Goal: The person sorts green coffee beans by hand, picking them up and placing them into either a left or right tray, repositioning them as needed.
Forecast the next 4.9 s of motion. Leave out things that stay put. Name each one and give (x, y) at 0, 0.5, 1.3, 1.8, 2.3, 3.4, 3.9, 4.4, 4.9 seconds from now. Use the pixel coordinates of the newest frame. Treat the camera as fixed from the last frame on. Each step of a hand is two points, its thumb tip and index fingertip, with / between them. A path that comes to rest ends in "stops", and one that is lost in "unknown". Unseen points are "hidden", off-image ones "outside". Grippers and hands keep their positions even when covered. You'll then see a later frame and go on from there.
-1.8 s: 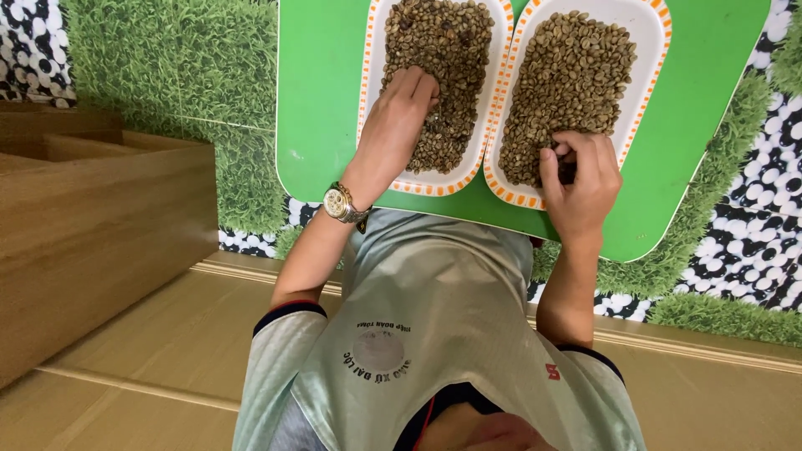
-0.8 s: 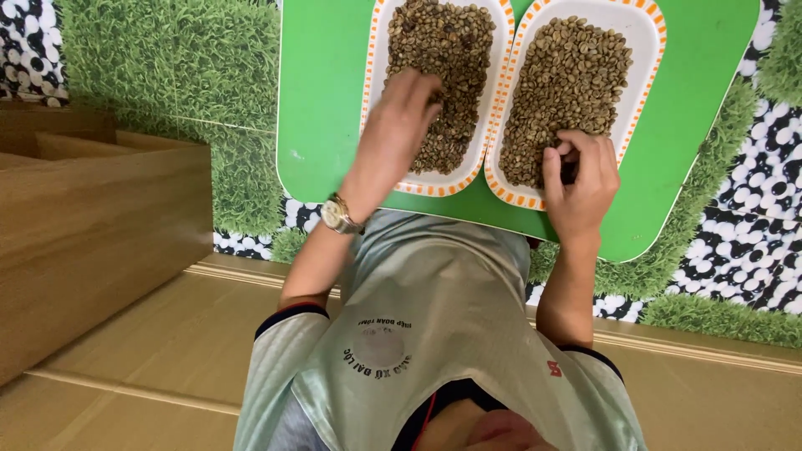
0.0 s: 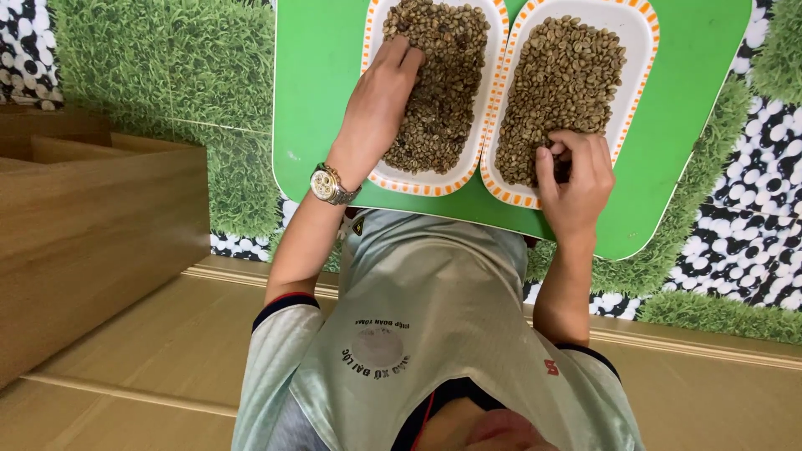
left hand: (406, 82)/(418, 61) (409, 82)/(415, 75) (407, 87)/(416, 71) (418, 95)/(424, 87) (508, 160)/(539, 161) (423, 124)/(427, 89) (432, 121)/(429, 89) stops
right hand: (543, 145)/(552, 136) (544, 146)/(553, 138) (544, 146)/(552, 140) (544, 148)/(552, 142) (560, 146)/(563, 136) (461, 116)/(449, 83) (452, 112)/(439, 86) stops

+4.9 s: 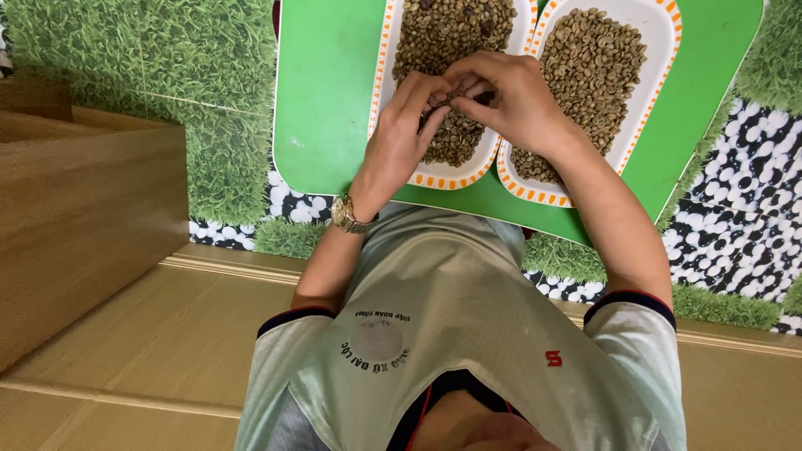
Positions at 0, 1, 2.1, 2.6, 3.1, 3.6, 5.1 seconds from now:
small pinch of green coffee beans: (449, 96) (467, 108) (582, 137) (582, 138) hidden hidden hidden
left hand: (445, 110)/(447, 85) (458, 121)/(466, 110) (584, 142)/(581, 132) (583, 139)/(579, 132) (455, 82)/(459, 71) (448, 70)/(452, 45) (445, 65)/(452, 54)
right hand: (459, 105)/(450, 78) (464, 112)/(464, 95) (587, 136)/(584, 122) (589, 143)/(583, 127) (563, 151)/(568, 135) (547, 148)/(550, 142) (546, 150)/(552, 143)

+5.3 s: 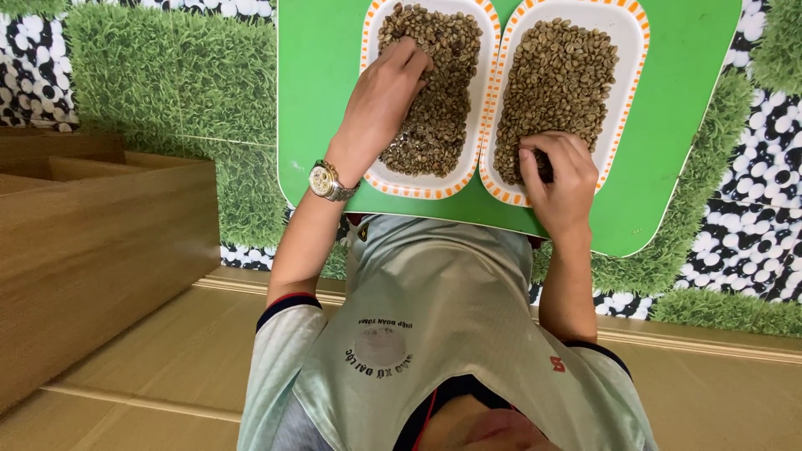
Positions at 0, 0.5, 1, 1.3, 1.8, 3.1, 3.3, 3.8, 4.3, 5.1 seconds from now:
handful of green coffee beans: hidden hidden hidden hidden hidden (421, 66) (421, 69) (411, 73) (407, 82) (533, 113)
left hand: (422, 83)/(426, 68) (413, 80)/(418, 67) (497, 134)/(519, 139) (473, 120)/(498, 115) (384, 75)/(385, 61) (406, 99)/(409, 59) (400, 93)/(408, 59) (386, 85)/(404, 55) (383, 88)/(406, 56) (513, 119)/(542, 91)
right hand: (523, 151)/(527, 144) (524, 150)/(527, 144) (547, 159)/(559, 127) (556, 164)/(566, 125) (457, 57)/(446, 23) (448, 44)/(424, 39) (448, 43)/(425, 37) (437, 46)/(415, 47) (439, 82)/(433, 59) (555, 119)/(561, 102)

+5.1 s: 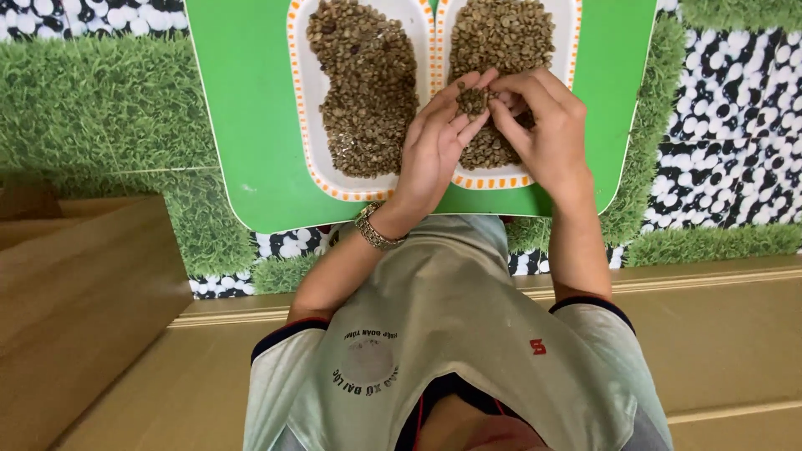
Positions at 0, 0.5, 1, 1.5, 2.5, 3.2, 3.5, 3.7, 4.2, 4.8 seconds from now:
left hand: (453, 109)/(478, 76) (465, 109)/(490, 78) (460, 110)/(481, 79) (461, 114)/(482, 82) (460, 115)/(481, 84) (462, 115)/(484, 83) (462, 115)/(484, 80) (459, 113)/(480, 78) (462, 112)/(484, 76) (490, 131)/(507, 80)
right hand: (495, 102)/(497, 85) (520, 92)/(524, 84) (493, 103)/(502, 86) (490, 104)/(501, 92) (500, 96)/(507, 86) (483, 113)/(502, 92) (485, 114)/(503, 94) (496, 112)/(508, 94) (501, 117)/(508, 106) (519, 126)/(526, 120)

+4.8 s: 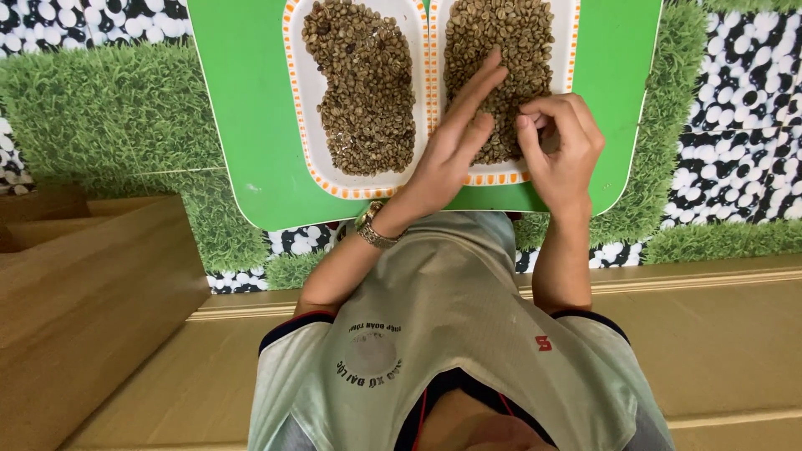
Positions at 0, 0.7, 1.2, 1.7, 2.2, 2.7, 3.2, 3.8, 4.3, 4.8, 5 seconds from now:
left hand: (491, 122)/(507, 69) (190, 45)/(200, 62) (233, 41)/(222, 52) (229, 39)/(215, 50) (231, 34)/(214, 35) (195, 56)/(192, 75) (355, 98)/(352, 74) (344, 98)/(354, 78) (350, 94)/(353, 78) (346, 87)/(350, 79) (355, 83)/(357, 76)
right hand: (522, 117)/(528, 110) (490, 97)/(499, 91) (385, 93)/(382, 62) (390, 86)/(379, 63) (384, 78)/(377, 66) (381, 77)/(375, 66) (382, 83)/(378, 69) (382, 83)/(380, 72) (382, 84)/(382, 73) (477, 97)/(475, 84) (501, 100)/(502, 88)

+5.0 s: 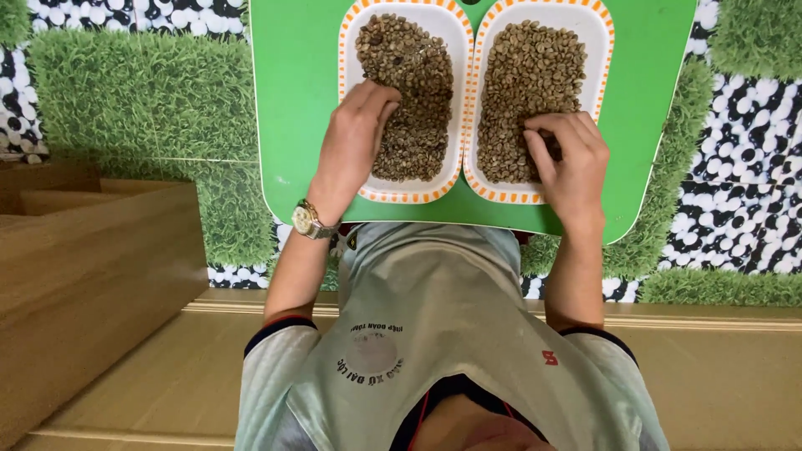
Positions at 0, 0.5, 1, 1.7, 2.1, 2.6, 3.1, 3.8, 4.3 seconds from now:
left hand: (393, 103)/(395, 97) (522, 159)/(534, 140) (386, 94)/(388, 74) (382, 92)/(384, 83) (382, 89)/(383, 84) (423, 95)/(438, 84) (454, 137)/(460, 117) (395, 140)/(382, 109) (391, 142)/(382, 91)
right hand: (528, 135)/(531, 125) (536, 133)/(534, 133) (500, 145)/(504, 140) (495, 145)/(499, 141) (497, 144)/(500, 142) (502, 144)/(507, 138) (498, 141)/(520, 120) (432, 116)/(415, 71) (419, 119)/(395, 84)

